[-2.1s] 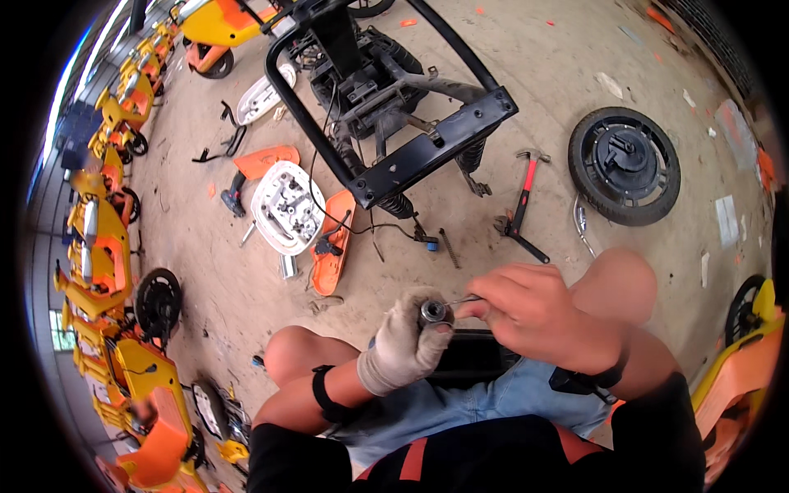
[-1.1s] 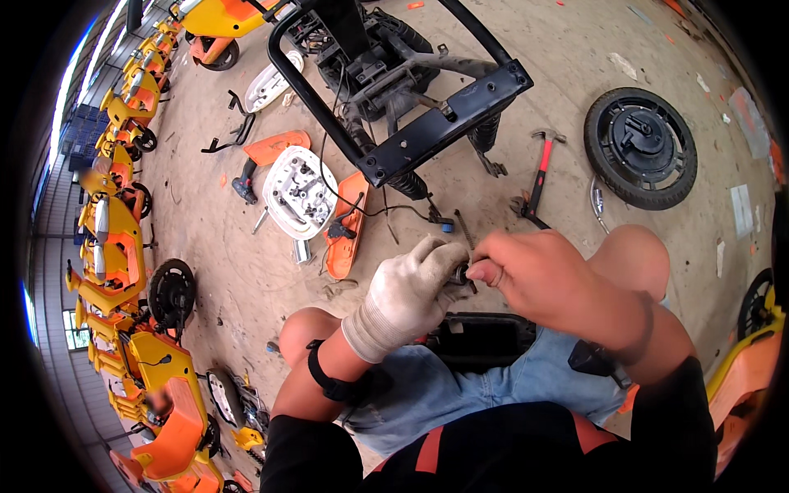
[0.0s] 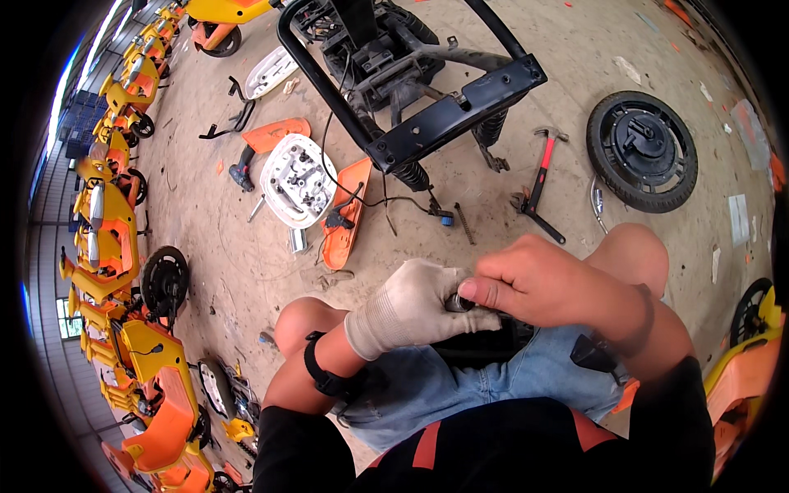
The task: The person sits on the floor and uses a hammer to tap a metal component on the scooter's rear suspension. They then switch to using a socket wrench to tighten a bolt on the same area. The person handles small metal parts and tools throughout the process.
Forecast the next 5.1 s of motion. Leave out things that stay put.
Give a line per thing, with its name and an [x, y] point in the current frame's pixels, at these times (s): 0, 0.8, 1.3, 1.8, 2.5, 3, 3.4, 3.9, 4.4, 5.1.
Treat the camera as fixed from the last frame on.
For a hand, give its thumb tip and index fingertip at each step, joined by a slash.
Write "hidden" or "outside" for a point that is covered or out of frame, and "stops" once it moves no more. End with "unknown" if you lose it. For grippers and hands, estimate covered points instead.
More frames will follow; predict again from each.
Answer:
chrome socket: [462, 301] [462, 304] [464, 304] [461, 312] [474, 322] [465, 287] [470, 279] [470, 303] [469, 299] [470, 315]
left hand: [494, 328]/[465, 306] [486, 341]/[467, 305] [488, 344]/[473, 310] [475, 356]/[473, 317] [483, 362]/[487, 320] [491, 310]/[459, 289] [480, 292]/[460, 276] [486, 316]/[469, 298] [484, 311]/[465, 292] [489, 328]/[470, 313]
right hand: [463, 294]/[499, 294] [464, 297]/[502, 299] [465, 292]/[495, 306] [466, 302]/[492, 315] [482, 316]/[506, 333] [498, 255]/[516, 283] [479, 282]/[515, 284] [468, 293]/[498, 307] [464, 288]/[495, 304] [463, 310]/[500, 314]

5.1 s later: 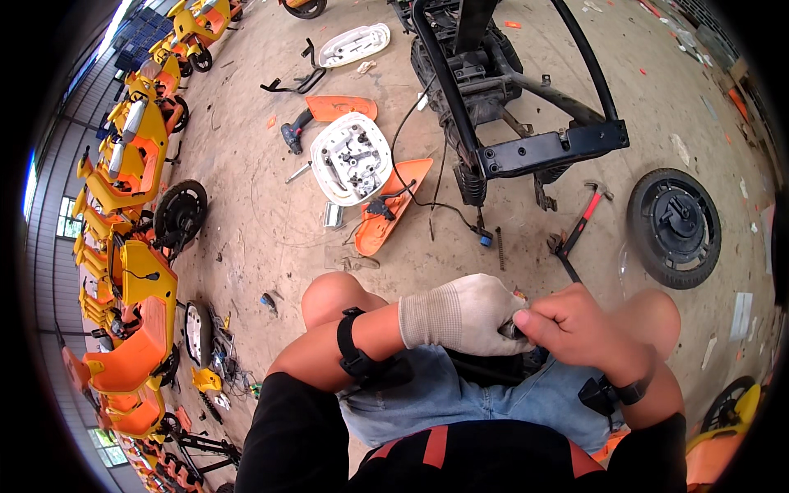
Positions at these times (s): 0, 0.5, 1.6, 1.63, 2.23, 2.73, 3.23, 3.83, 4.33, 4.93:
chrome socket: [512, 329] [515, 314] [512, 327] [512, 327] [504, 354] [500, 366] [477, 345] [504, 302] [506, 289] [508, 284]
small black-handled screwdriver: hidden hidden hidden hidden hidden hidden hidden [531, 303] [519, 287] [520, 288]
left hand: [527, 344]/[510, 328] [532, 336]/[517, 319] [529, 342]/[512, 324] [529, 344]/[512, 326] [510, 385]/[511, 356] [500, 394]/[490, 371] [501, 376]/[487, 359] [524, 314]/[508, 300] [515, 301]/[506, 281] [511, 291]/[498, 275]
right hand: [516, 320]/[540, 334] [519, 309]/[547, 315] [518, 321]/[537, 336] [518, 321]/[537, 338] [517, 350]/[536, 364] [515, 367]/[534, 372] [560, 326]/[574, 350] [528, 308]/[548, 311] [518, 296]/[544, 302] [527, 272]/[526, 315]

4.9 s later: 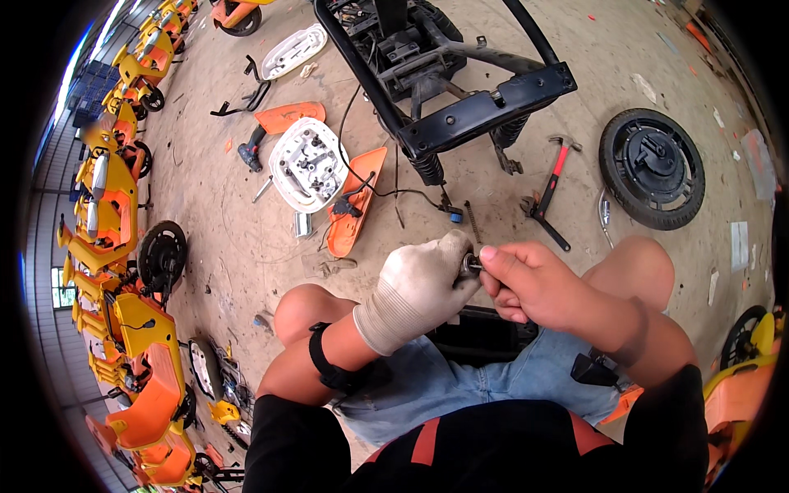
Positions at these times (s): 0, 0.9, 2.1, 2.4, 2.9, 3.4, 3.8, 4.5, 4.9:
chrome socket: [471, 264] [465, 263] [448, 263] [437, 252] [446, 260] [457, 258] [466, 266] [477, 252] [461, 266]
small black-handled screwdriver: [480, 267] [477, 267] [487, 257] [489, 254] [482, 259] [484, 264] [489, 267] [489, 253] [479, 267]
left hand: [475, 271]/[459, 255] [474, 265]/[457, 257] [475, 253]/[458, 263] [478, 251]/[465, 251] [476, 263]/[461, 252] [473, 262]/[460, 250] [477, 268]/[458, 257] [484, 270]/[476, 239] [475, 275]/[459, 255]
right hand: [483, 248]/[494, 295] [480, 252]/[494, 300] [536, 214]/[536, 264] [494, 263]/[494, 291] [488, 267]/[501, 288] [490, 269]/[504, 285] [486, 274]/[504, 281] [493, 260]/[514, 264] [483, 278]/[505, 279]

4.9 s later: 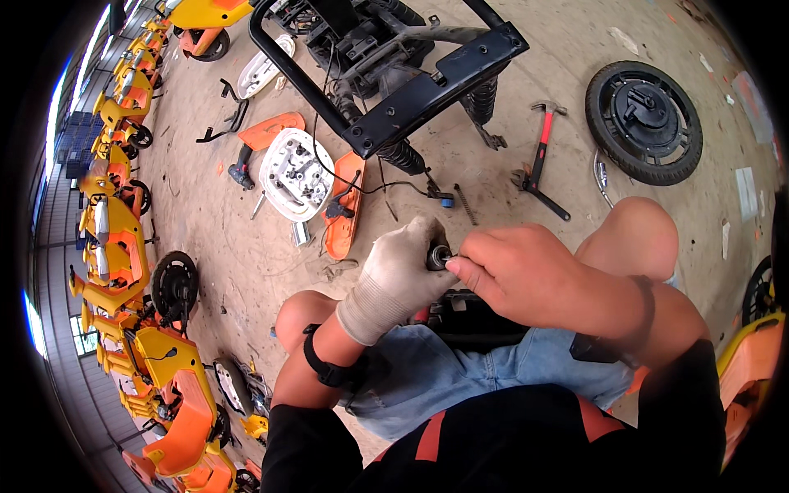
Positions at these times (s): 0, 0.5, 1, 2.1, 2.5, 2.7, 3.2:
chrome socket: [440, 256] [446, 297] [443, 315] [377, 248] [354, 281] [316, 312] [347, 448]
small black-handled screwdriver: [451, 256] hidden hidden [450, 209] [460, 203] [459, 206] [461, 223]
left hand: [456, 264]/[437, 245] [463, 296]/[447, 284] [458, 317]/[442, 304] [361, 199]/[389, 213] [328, 240]/[384, 230] [338, 357]/[387, 338] [354, 485]/[397, 474]
right hand: [456, 268]/[482, 265] [452, 288]/[479, 304] [451, 315]/[484, 333] [454, 214]/[490, 234] [461, 205]/[502, 228] [459, 207]/[492, 229] [452, 213]/[486, 235]

